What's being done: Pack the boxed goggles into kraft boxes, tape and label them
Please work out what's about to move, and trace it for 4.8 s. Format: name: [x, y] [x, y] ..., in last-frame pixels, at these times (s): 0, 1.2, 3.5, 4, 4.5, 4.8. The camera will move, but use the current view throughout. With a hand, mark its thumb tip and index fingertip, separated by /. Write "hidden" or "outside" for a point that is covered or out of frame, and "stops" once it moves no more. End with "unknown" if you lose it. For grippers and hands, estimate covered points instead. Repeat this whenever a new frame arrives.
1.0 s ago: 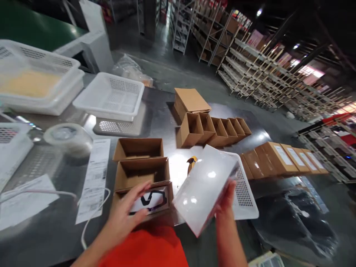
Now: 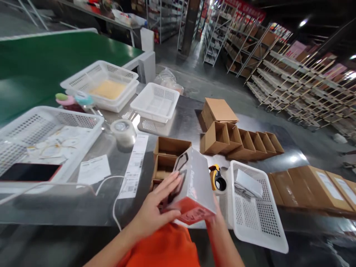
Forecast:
boxed goggles: [191, 185] [175, 164] [171, 166] stops
boxed goggles: [248, 184] [248, 184] [210, 185] [188, 181] [198, 166] [182, 132]
small kraft box: [165, 165] [174, 169] [171, 164] stops
left hand: [179, 208]/[181, 179] [153, 174]/[156, 164] [191, 179]/[195, 171] [184, 176]/[177, 164] [172, 164]/[173, 150] [159, 147]/[154, 145]
right hand: [205, 175]/[195, 180] [167, 175]/[163, 162] unknown

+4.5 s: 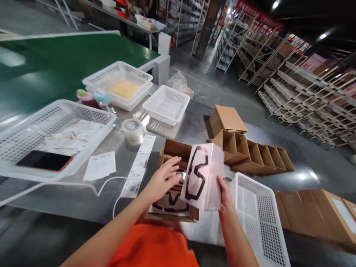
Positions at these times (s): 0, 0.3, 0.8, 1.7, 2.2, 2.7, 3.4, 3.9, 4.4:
boxed goggles: [202, 177] [191, 140] [180, 148] [181, 152] [180, 156] [178, 153] [179, 142] stops
small kraft box: [171, 208] [171, 208] [171, 208] [171, 208] [171, 208] [171, 208] [175, 188] [167, 219] [167, 211]
small kraft box: [175, 151] [172, 149] [177, 155] [182, 151] [182, 152] [181, 152] [182, 139] stops
left hand: [178, 173]/[179, 158] [165, 152]/[160, 148] [161, 151]/[164, 150] [162, 149]/[164, 151] [162, 149]/[164, 149] [164, 161]/[162, 153] [159, 175]/[160, 165] [146, 207]/[152, 191] [160, 209]/[158, 188]
right hand: [215, 176]/[212, 173] [190, 150]/[203, 132] [186, 156]/[182, 142] [187, 158]/[173, 152] [184, 156]/[172, 156] [186, 154]/[180, 151] [194, 180]/[195, 172] [195, 216]/[192, 202] [179, 205]/[190, 189]

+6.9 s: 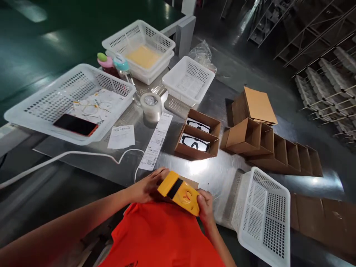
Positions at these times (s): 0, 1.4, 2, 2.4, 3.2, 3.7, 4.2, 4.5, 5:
small kraft box: [177, 188] [160, 185] [160, 183] [163, 184] [168, 194] [175, 191] [157, 182] [158, 183] [176, 191]
yellow tape dispenser: [180, 193] [176, 190] [176, 189] [178, 189] [174, 191] [213, 207] [201, 204] [208, 211] [212, 197]
left hand: [160, 195]/[172, 180] [136, 168]/[137, 174] [152, 173]/[154, 179] [154, 174]/[155, 177] [159, 201]/[168, 168] [156, 198]/[168, 170] [169, 202]/[184, 179] [169, 202]/[182, 179] [181, 208]/[193, 179]
right hand: [199, 196]/[195, 204] [186, 186]/[193, 197] [184, 186]/[192, 197] [184, 186]/[194, 197] [183, 188]/[191, 197] [219, 209]/[225, 215] [206, 206]/[209, 211] [210, 209]/[214, 215] [214, 195]/[219, 199]

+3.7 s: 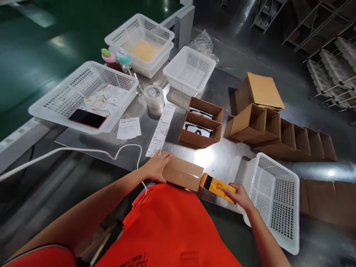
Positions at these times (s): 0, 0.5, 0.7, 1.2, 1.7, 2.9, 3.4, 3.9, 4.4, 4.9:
boxed goggles: [198, 131] [198, 131] [198, 131] [198, 131] [198, 131] [178, 172] [177, 174] hidden hidden hidden
small kraft box: [181, 174] [166, 166] [167, 167] [185, 173] [229, 178] [222, 171] stops
small kraft box: [199, 132] [199, 132] [199, 132] [199, 132] [199, 132] [178, 174] [176, 176] [176, 172] [171, 171] [176, 173]
yellow tape dispenser: [218, 188] [207, 186] [214, 193] [217, 180] [266, 185] [236, 170] stops
left hand: [164, 181]/[173, 156] [176, 184]/[189, 164] [176, 185]/[187, 164] [187, 187]/[198, 161] [222, 164]/[219, 157] [161, 163]/[165, 152] [162, 161]/[168, 158] [166, 167]/[164, 164] [155, 177]/[168, 165] [160, 179]/[171, 170]
right hand: [224, 189]/[230, 195] [212, 188]/[215, 193] [216, 191]/[220, 197] [219, 178]/[225, 182] [269, 193]/[261, 194] [194, 178]/[201, 161] [195, 170]/[197, 165] [195, 168]/[192, 171] [185, 169]/[191, 162] [227, 172]/[233, 173]

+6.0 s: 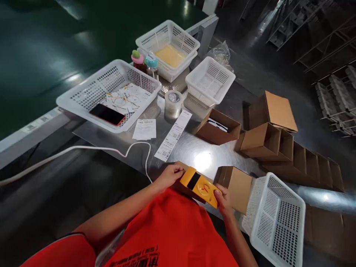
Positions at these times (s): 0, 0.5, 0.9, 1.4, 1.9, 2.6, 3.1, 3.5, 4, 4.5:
small kraft box: [186, 182] [180, 178] [179, 177] [181, 177] [182, 181] [179, 178] [169, 174] [170, 176] [190, 179] [223, 192]
yellow tape dispenser: [200, 186] [197, 185] [193, 181] [192, 181] [191, 181] [214, 198] [208, 197] [205, 197] [238, 208] [276, 221]
left hand: [187, 169]/[183, 176] [162, 159]/[159, 163] [166, 163]/[165, 168] [167, 171]/[167, 168] [174, 187]/[175, 158] [160, 182]/[171, 159] [168, 186]/[181, 166] [167, 185]/[180, 166] [178, 187]/[187, 160] [223, 183]/[216, 181]
right hand: [215, 189]/[214, 197] [207, 184]/[211, 194] [201, 179]/[207, 190] [201, 179]/[207, 190] [202, 180]/[207, 191] [222, 200]/[226, 206] [213, 199]/[217, 204] [207, 196]/[212, 203] unknown

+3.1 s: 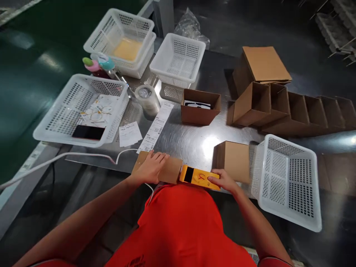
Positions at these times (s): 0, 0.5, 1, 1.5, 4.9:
small kraft box: [159, 168] [159, 168] [174, 165] [221, 169] [219, 145]
small kraft box: [200, 108] [200, 108] [200, 108] [200, 108] [179, 153]
yellow tape dispenser: [200, 178] [200, 178] [235, 180] [277, 181] [246, 142]
left hand: [161, 178]/[170, 157] [160, 178]/[170, 157] [166, 176]/[168, 148] [218, 161]/[214, 161] [172, 157]/[170, 143]

